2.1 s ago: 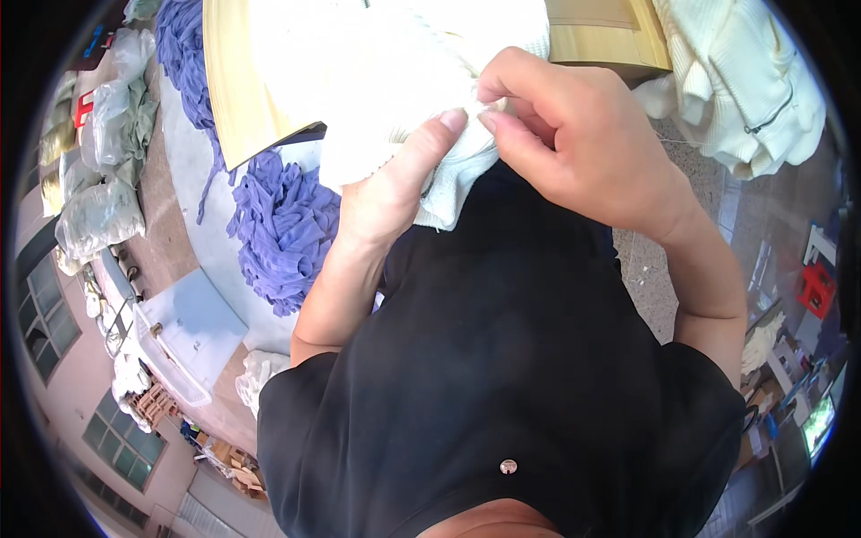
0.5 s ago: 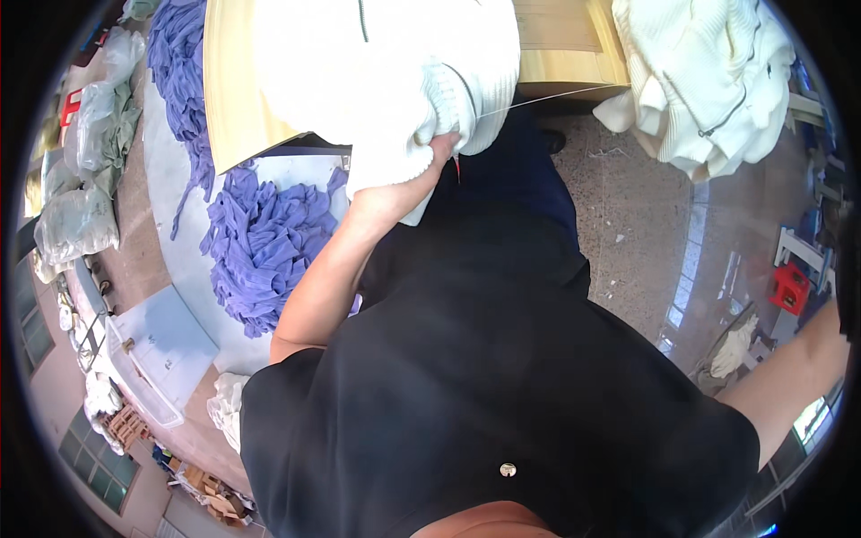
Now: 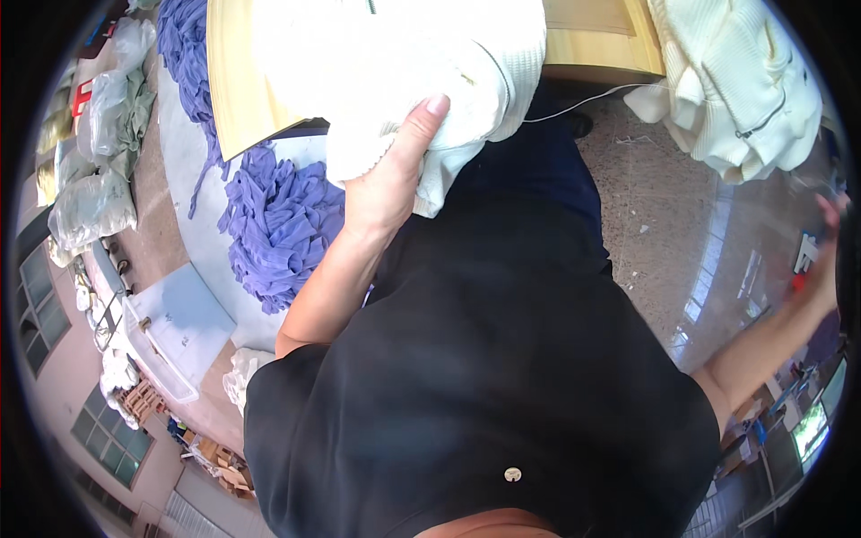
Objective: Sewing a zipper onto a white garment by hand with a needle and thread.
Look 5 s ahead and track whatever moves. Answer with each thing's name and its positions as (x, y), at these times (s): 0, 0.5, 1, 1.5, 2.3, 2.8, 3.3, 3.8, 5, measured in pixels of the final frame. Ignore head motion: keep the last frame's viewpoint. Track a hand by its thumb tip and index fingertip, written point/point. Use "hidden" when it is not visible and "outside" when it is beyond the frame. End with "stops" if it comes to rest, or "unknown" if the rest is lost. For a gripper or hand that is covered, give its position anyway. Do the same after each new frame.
white knit zippered garment: (404, 74) (413, 87) (415, 84) (419, 83) (424, 84) (417, 89) (421, 84) stops
sewing needle with white thread: hidden (484, 149) (483, 144) (489, 143) (498, 136) (498, 129) (540, 107) (530, 123) (501, 125)
left hand: (438, 97)/(428, 75) (449, 140)/(440, 103) (449, 140)/(443, 107) (458, 139)/(462, 107) (470, 142)/(467, 105) (468, 151)/(470, 122) (475, 146)/(471, 112) (472, 137)/(462, 103) (477, 136)/(469, 100)

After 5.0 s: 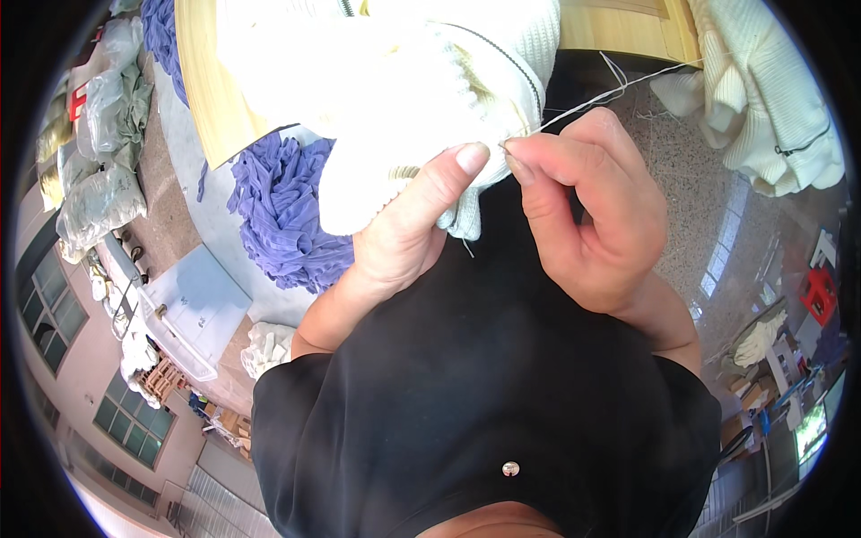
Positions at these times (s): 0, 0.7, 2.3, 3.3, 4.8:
white knit zippered garment: (400, 89) (404, 79) (358, 96) (329, 145) (312, 166)
sewing needle with white thread: (503, 145) (506, 134) hidden (340, 115) (297, 144)
left hand: (472, 162)/(463, 108) (473, 148)/(476, 107) (362, 158)/(373, 96) (346, 230)/(314, 129) (281, 194)/(334, 129)

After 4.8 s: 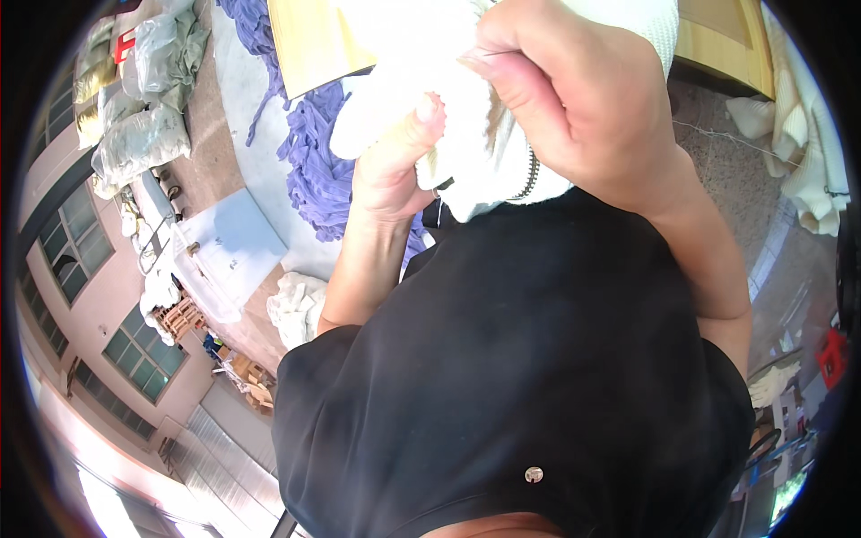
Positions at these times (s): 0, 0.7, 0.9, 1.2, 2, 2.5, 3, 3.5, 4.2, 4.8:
white knit zippered garment: (464, 87) (475, 46) (486, 43) (493, 46) (494, 51) (500, 47) (506, 47) (508, 41) (509, 55) (497, 56)
sewing needle with white thread: (482, 54) (543, 87) (528, 99) (532, 101) (535, 98) hidden (718, 93) (572, 154) (559, 114) (570, 89)
left hand: (412, 110)/(467, 66) (466, 103)/(476, 63) (488, 115)/(493, 74) (486, 108)/(488, 60) (487, 106)/(486, 55) (540, 136)/(526, 62) (532, 131)/(522, 63) (481, 75)/(503, 49) (502, 125)/(483, 55) (502, 132)/(489, 60)
right hand: (496, 49)/(522, 51) (575, 91)/(566, 77) (572, 111)/(556, 103) (576, 122)/(556, 104) (564, 114)/(552, 97) unknown

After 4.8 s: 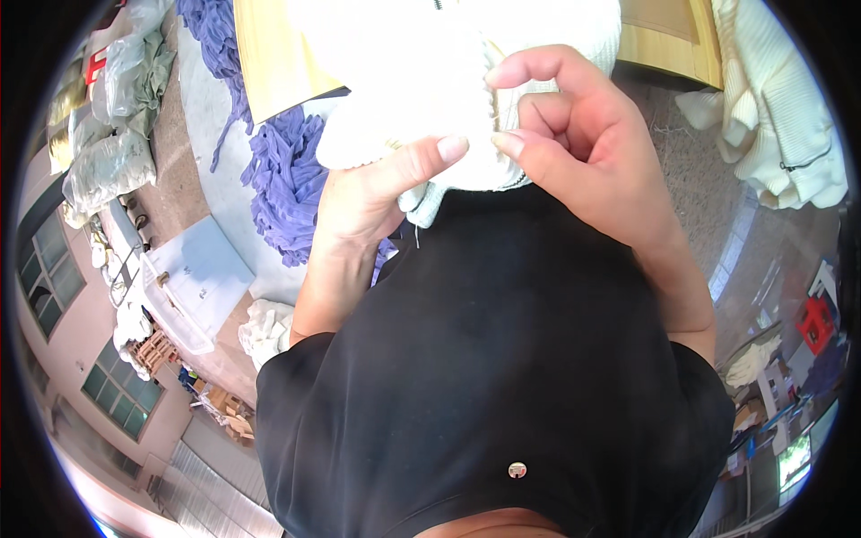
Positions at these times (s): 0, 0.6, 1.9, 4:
sewing needle with white thread: (509, 105) (517, 80) (481, 116) (620, 75)
left hand: (450, 149)/(438, 83) (458, 148)/(443, 87) (448, 121)/(435, 69) (462, 131)/(450, 69)
right hand: (509, 141)/(508, 132) (515, 115)/(522, 77) (516, 124)/(499, 113) (703, 90)/(670, 58)

